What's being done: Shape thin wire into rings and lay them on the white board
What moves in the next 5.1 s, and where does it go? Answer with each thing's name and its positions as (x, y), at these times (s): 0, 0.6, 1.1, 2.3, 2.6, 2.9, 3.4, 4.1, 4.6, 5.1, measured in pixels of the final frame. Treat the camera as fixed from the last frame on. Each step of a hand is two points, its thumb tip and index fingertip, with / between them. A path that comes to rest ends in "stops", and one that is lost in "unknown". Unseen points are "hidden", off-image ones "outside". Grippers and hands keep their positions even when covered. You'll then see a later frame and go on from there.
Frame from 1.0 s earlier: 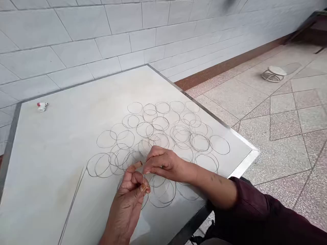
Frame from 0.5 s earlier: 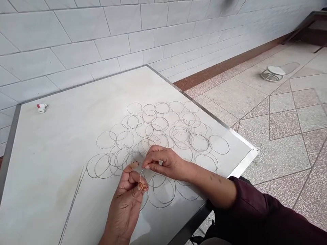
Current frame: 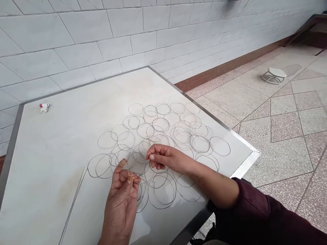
thin wire ring: (138, 168) (136, 166) (140, 170) (105, 197) (105, 198) stops
thin wire piece: hidden hidden hidden hidden hidden hidden hidden (64, 227) (56, 242) outside
left hand: (132, 175)/(124, 160) (129, 176)/(120, 162) (136, 180)/(127, 169) (96, 202)/(90, 186) (92, 205)/(88, 186) (90, 202)/(88, 185) (87, 199)/(87, 186) (61, 228)/(54, 216) (47, 244)/(46, 221) outside/(25, 240)
right hand: (148, 156)/(149, 160) (150, 164)/(149, 163) (150, 159)/(151, 159) (144, 177)/(141, 176) (144, 177)/(142, 177) (145, 178)/(142, 178) (144, 179)/(142, 180) (144, 178)/(141, 179) outside outside

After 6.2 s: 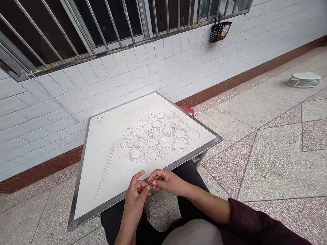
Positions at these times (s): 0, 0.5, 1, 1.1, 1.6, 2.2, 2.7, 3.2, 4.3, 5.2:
thin wire piece: (150, 186) (148, 179) (146, 172) (146, 171) (145, 174) (143, 181) (140, 181) (147, 180) (149, 170) (150, 173)
left hand: (150, 183)/(143, 172) (137, 184)/(134, 176) (142, 172)/(142, 168) (140, 172)/(141, 168) (140, 173)/(140, 170) (136, 175)/(139, 171) (133, 177)/(136, 172) (142, 176)/(146, 170) (145, 165)/(150, 165) (145, 169)/(151, 163)
right hand: (151, 183)/(149, 184) (158, 164)/(157, 169) (150, 165)/(149, 168) (150, 166)/(149, 169) (150, 168)/(150, 173) (148, 176)/(149, 180) (150, 174)/(148, 175) (150, 177)/(149, 178) (150, 173)/(146, 163) (149, 164)/(146, 163)

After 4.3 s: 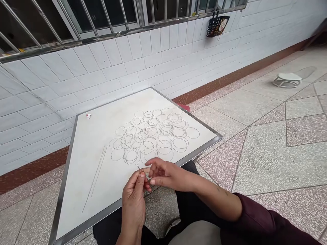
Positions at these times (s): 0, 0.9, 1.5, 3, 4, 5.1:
thin wire piece: (148, 178) (150, 183) (148, 188) (154, 186) (154, 188) (161, 186)
left hand: (144, 173)/(148, 171) (144, 177)/(150, 170) (145, 176)/(145, 167) (144, 178)/(135, 168) (144, 177)/(133, 162) (149, 178)/(138, 163)
right hand: (150, 182)/(144, 169) (149, 171)/(145, 171) (146, 180)/(139, 179) (150, 177)/(142, 173) (150, 180)/(142, 174) (155, 176)/(150, 179)

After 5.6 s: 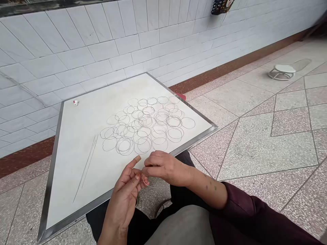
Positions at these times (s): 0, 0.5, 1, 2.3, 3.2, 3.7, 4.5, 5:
thin wire piece: (154, 182) (156, 185) (156, 184) (160, 187) (155, 189) (155, 187) (156, 187) (158, 185)
left hand: (140, 171)/(139, 157) (146, 178)/(142, 158) (144, 178)/(136, 157) (151, 187)/(148, 168) (143, 183)/(133, 162) (142, 183)/(135, 164) (144, 183)/(138, 164) (147, 185)/(141, 165)
right hand: (148, 171)/(145, 175) (150, 171)/(142, 175) (147, 176)/(141, 176) (149, 174)/(142, 166) (146, 175)/(141, 177) (151, 171)/(144, 175) (149, 179)/(144, 182) (149, 180)/(146, 184)

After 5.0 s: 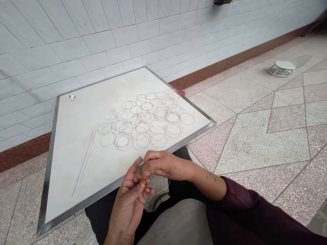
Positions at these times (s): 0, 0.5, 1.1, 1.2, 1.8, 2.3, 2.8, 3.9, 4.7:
thin wire piece: (156, 180) (152, 180) (150, 176) (150, 176) (142, 172) (140, 168) (138, 167) (132, 167) (135, 164)
left hand: (145, 180)/(139, 160) (142, 178)/(131, 159) (140, 176)/(131, 158) (140, 175)/(132, 158) (135, 173)/(125, 157) (133, 174)/(123, 158) (131, 173)/(121, 159) (124, 171)/(113, 162) (128, 168)/(118, 161)
right hand: (147, 175)/(144, 179) (141, 166)/(145, 170) (145, 158)/(146, 171) (146, 160)/(147, 170) (149, 155)/(146, 164) (148, 152)/(143, 159) (148, 152)/(144, 159) (136, 181)/(137, 175) (136, 176)/(140, 174)

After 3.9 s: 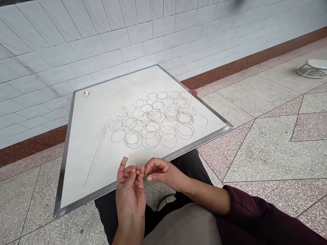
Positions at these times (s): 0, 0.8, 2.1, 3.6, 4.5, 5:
thin wire piece: (143, 165) (146, 162) (147, 163) (164, 183) stops
left hand: (135, 168)/(125, 158) (139, 165)/(129, 157) (139, 165)/(128, 157) (155, 175)/(145, 157) (153, 173)/(143, 157) (153, 172)/(143, 157)
right hand: (147, 179)/(148, 174) (148, 174)/(151, 173) (160, 152)/(153, 163) (155, 176)/(151, 175) (155, 176)/(153, 179) (157, 174)/(158, 178)

